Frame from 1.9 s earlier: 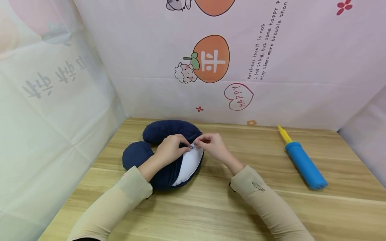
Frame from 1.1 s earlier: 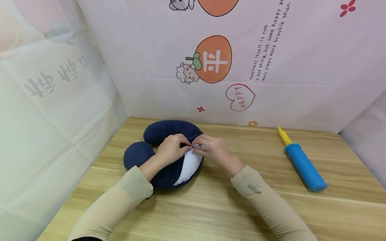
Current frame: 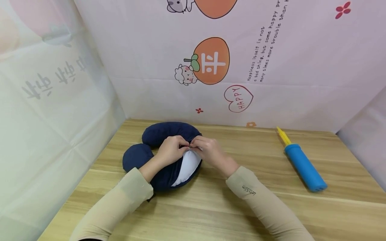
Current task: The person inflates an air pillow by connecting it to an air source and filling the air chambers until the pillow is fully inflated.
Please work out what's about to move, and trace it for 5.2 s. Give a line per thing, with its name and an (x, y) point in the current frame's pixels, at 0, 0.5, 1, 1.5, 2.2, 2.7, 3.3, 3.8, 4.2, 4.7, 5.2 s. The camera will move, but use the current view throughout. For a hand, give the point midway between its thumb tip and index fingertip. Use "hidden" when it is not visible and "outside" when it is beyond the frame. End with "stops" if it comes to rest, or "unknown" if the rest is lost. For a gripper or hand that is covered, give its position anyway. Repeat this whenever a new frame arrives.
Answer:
left hand: (194, 147) (194, 149) (190, 149) (191, 148) (199, 152) (203, 157) (201, 153) stops
right hand: (194, 148) (195, 149) (197, 151) (198, 150) (206, 152) (213, 146) (208, 139) (208, 138) (210, 139) (212, 140) (213, 142)

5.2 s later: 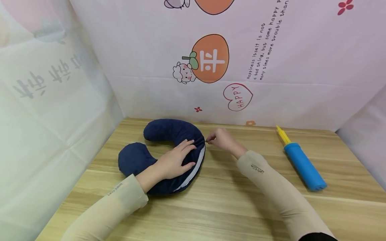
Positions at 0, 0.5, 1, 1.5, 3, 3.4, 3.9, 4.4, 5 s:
navy U-shaped neck pillow: (165, 157) (166, 156) (167, 156) (168, 156) (168, 155) stops
right hand: (212, 142) (213, 144) (214, 147) (214, 150) (211, 152) (214, 147) (217, 147) (215, 147) (215, 144)

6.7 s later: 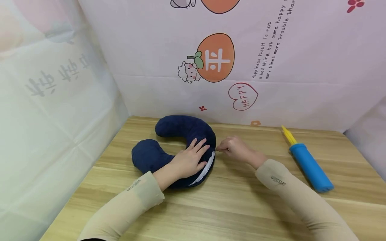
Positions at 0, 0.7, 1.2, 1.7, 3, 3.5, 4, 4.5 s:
right hand: (223, 149) (222, 151) (219, 145) (220, 145) (221, 147) (225, 147) (224, 152) (223, 163)

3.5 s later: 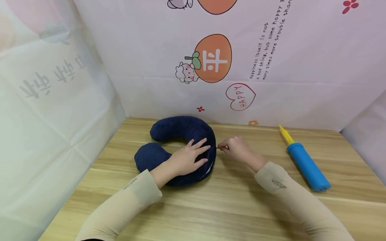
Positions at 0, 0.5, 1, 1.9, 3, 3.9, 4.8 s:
left hand: (212, 153) (213, 154) (213, 154) (212, 153) (215, 158) (215, 158) (174, 127)
right hand: (223, 147) (222, 152) (221, 163) (218, 171) (229, 168) (224, 173) (223, 161)

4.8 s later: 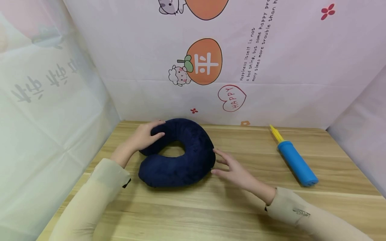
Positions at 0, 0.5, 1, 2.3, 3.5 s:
navy U-shaped neck pillow: (180, 153) (179, 154) (184, 154) (201, 153) (202, 153)
left hand: (168, 128) (165, 131) (168, 136) (183, 146) (190, 143)
right hand: (216, 160) (200, 170) (211, 161) (223, 151) (227, 157)

